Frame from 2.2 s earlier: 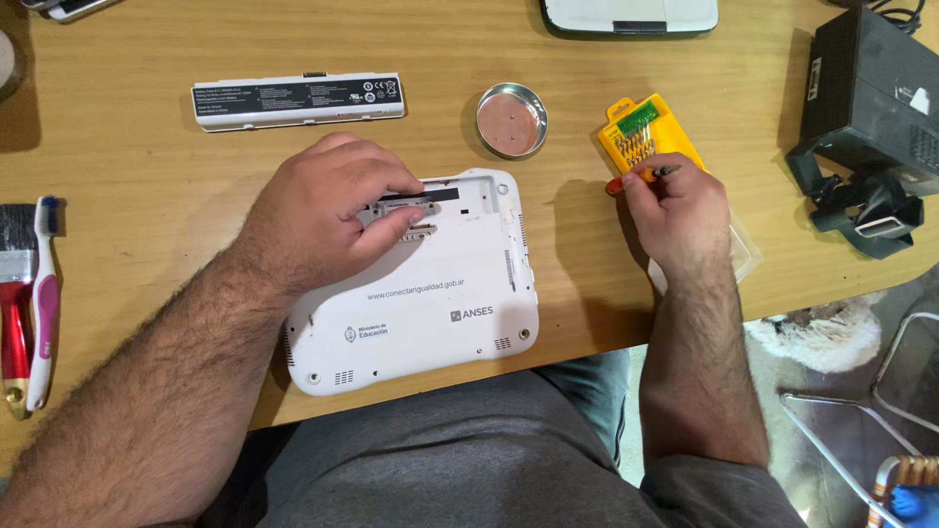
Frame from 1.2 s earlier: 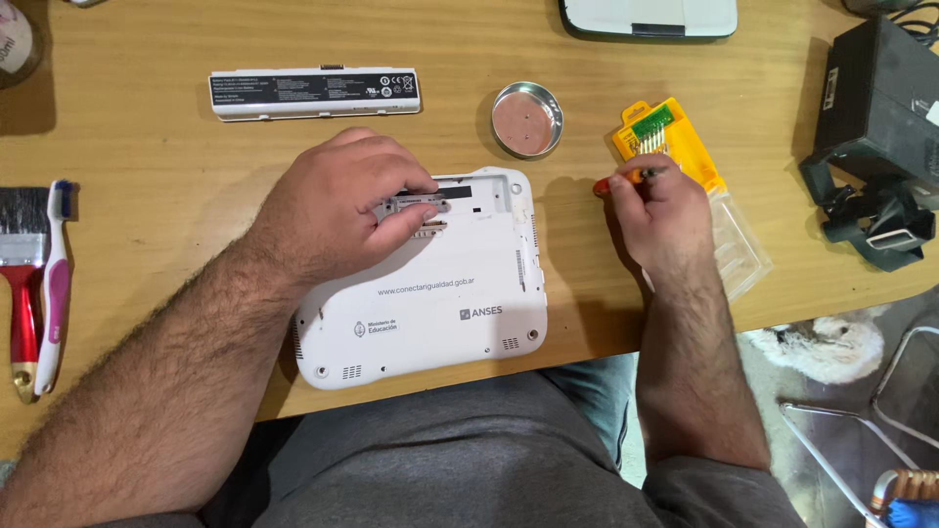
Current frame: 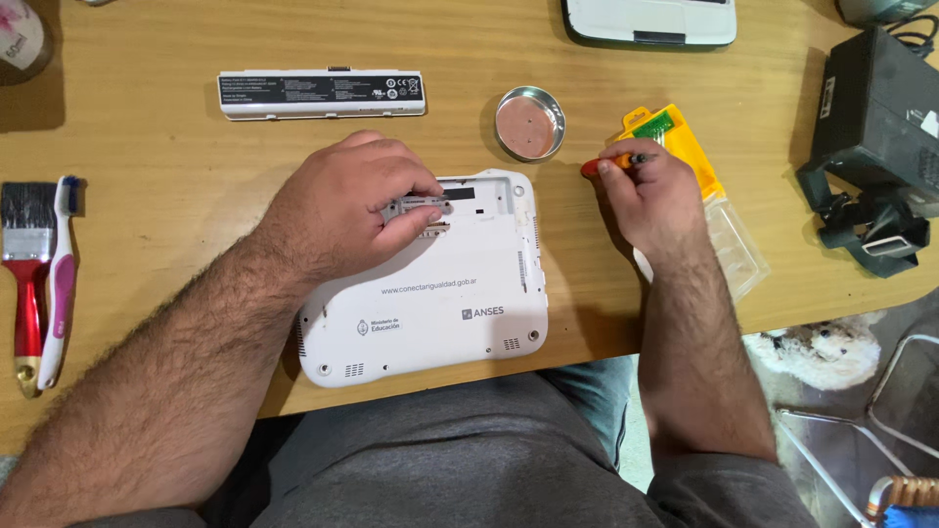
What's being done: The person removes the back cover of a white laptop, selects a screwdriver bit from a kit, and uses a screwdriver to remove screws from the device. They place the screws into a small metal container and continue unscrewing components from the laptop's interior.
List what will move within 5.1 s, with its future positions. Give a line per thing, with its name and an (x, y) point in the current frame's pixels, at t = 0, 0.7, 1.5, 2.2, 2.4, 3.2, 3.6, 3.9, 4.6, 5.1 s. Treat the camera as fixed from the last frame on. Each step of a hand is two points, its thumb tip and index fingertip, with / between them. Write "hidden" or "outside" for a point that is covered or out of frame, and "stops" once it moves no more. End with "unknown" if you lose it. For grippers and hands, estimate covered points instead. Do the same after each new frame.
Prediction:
red and orange screwdriver: (616, 163) (625, 180) (566, 188) (452, 150) (457, 151) (425, 167) (410, 167) (418, 167) (425, 167) (426, 166)
left hand: (438, 211)/(435, 202) (438, 211)/(433, 204) (441, 206)/(436, 183) (414, 169)/(418, 165) (393, 157)/(400, 145) (408, 177)/(424, 125) (420, 184)/(426, 120) (422, 179)/(436, 107) (420, 182)/(432, 97) (417, 184)/(429, 115)
right hand: (606, 163)/(599, 166) (620, 177)/(618, 177) (543, 199)/(537, 197) (432, 159)/(445, 128) (442, 160)/(448, 116) (412, 185)/(397, 136) (406, 186)/(399, 153) (430, 165)/(403, 146) (438, 155)/(402, 143) (424, 166)/(408, 130)

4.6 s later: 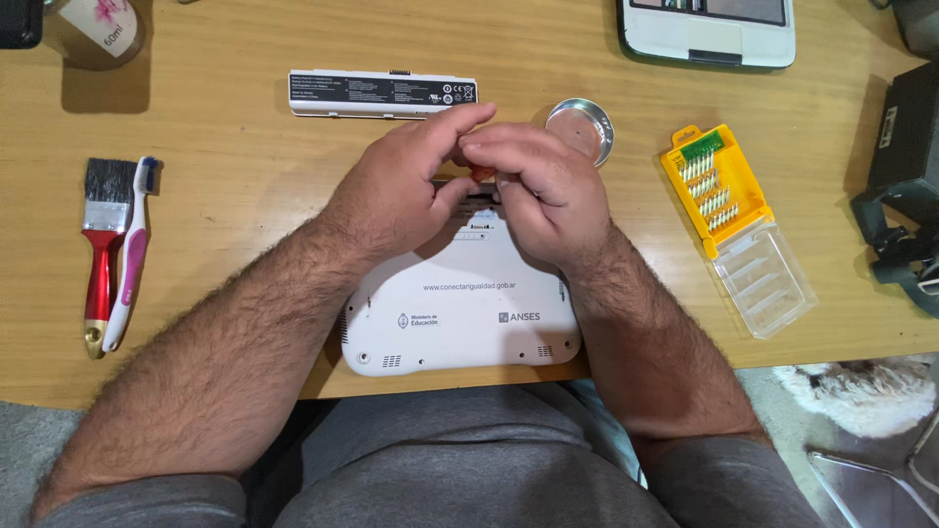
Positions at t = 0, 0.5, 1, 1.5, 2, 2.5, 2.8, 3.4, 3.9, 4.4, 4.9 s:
red and orange screwdriver: (481, 172) (483, 170) (490, 170) (498, 166) (449, 135) (436, 131) (433, 125) (452, 135) (459, 156) (442, 171) (438, 175)
tiny screw: hidden hidden hidden hidden hidden (474, 181) (515, 160) (581, 128) hidden hidden hidden
left hand: (472, 186)/(493, 105) (468, 188)/(488, 122) (433, 160)/(447, 150) (476, 205)/(477, 164) (475, 174)/(476, 152) (467, 170)/(470, 138) (464, 160)/(467, 129) (460, 167)/(461, 160) (454, 181)/(458, 158) (370, 162)/(380, 162) (375, 175)/(383, 177)
right hand: (495, 160)/(463, 147) (481, 170)/(469, 134) (485, 169)/(474, 136) (507, 165)/(500, 135) (491, 178)/(489, 141) (467, 184)/(474, 178) (533, 137)/(538, 137) (587, 118)/(584, 117) (446, 172)/(440, 130) (431, 180)/(434, 149) (426, 187)/(430, 153)

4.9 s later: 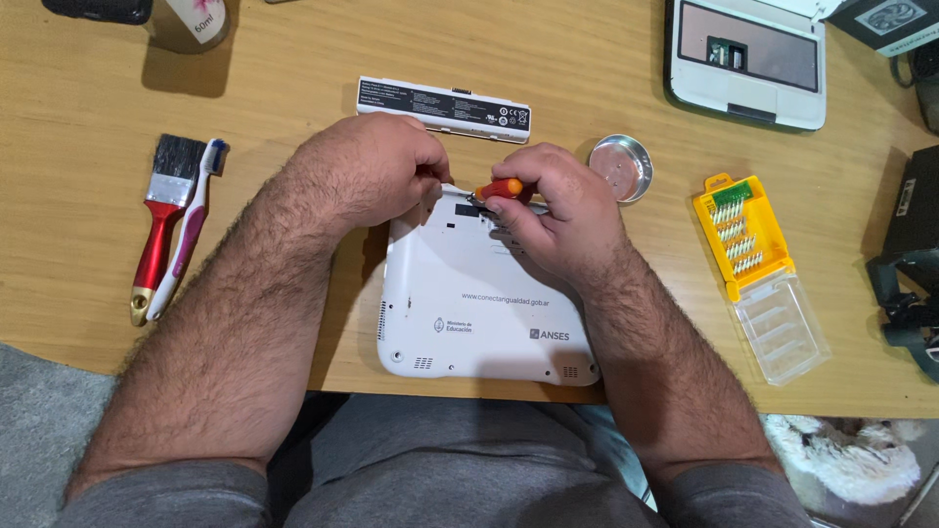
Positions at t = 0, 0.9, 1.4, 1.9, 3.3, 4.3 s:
left hand: (432, 183)/(437, 186) (462, 191)/(464, 188) (466, 189)/(465, 188) (484, 193)/(479, 189) stops
right hand: (485, 200)/(494, 169) (490, 194)/(492, 167) (494, 185)/(474, 180) (521, 174)/(480, 172) (502, 184)/(480, 156) (513, 177)/(478, 168)

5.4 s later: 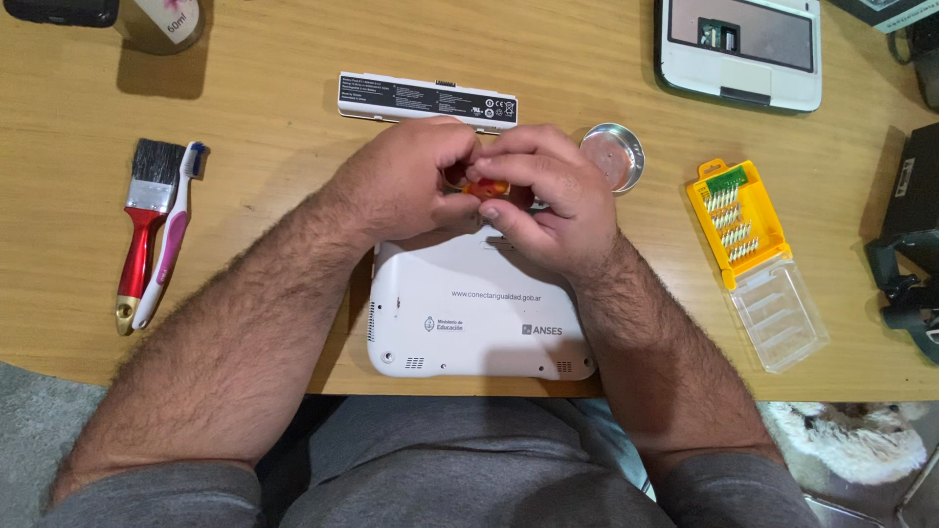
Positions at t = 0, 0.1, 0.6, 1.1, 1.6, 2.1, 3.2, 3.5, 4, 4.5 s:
red and orange screwdriver: (486, 186) (486, 190) (477, 187) (477, 183) (477, 174) (486, 182) (461, 145) (423, 101) (427, 111) (433, 113)
tiny screw: hidden hidden hidden hidden hidden hidden hidden (482, 166) (489, 171) (618, 151)
left hand: (486, 206)/(474, 180) (491, 210)/(470, 183) (477, 195)/(463, 189) (485, 204)/(472, 180) (470, 191)/(472, 173) (488, 202)/(477, 171) (475, 180)/(469, 153) (461, 134)/(440, 110) (469, 143)/(446, 115) (470, 143)/(449, 114)
right hand: (477, 200)/(471, 161) (475, 198)/(476, 167) (488, 184)/(464, 172) (484, 186)/(477, 163) (503, 176)/(473, 161) (483, 189)/(483, 165) (515, 157)/(507, 129) (481, 192)/(494, 163) (488, 171)/(494, 173) (622, 154)/(624, 144)

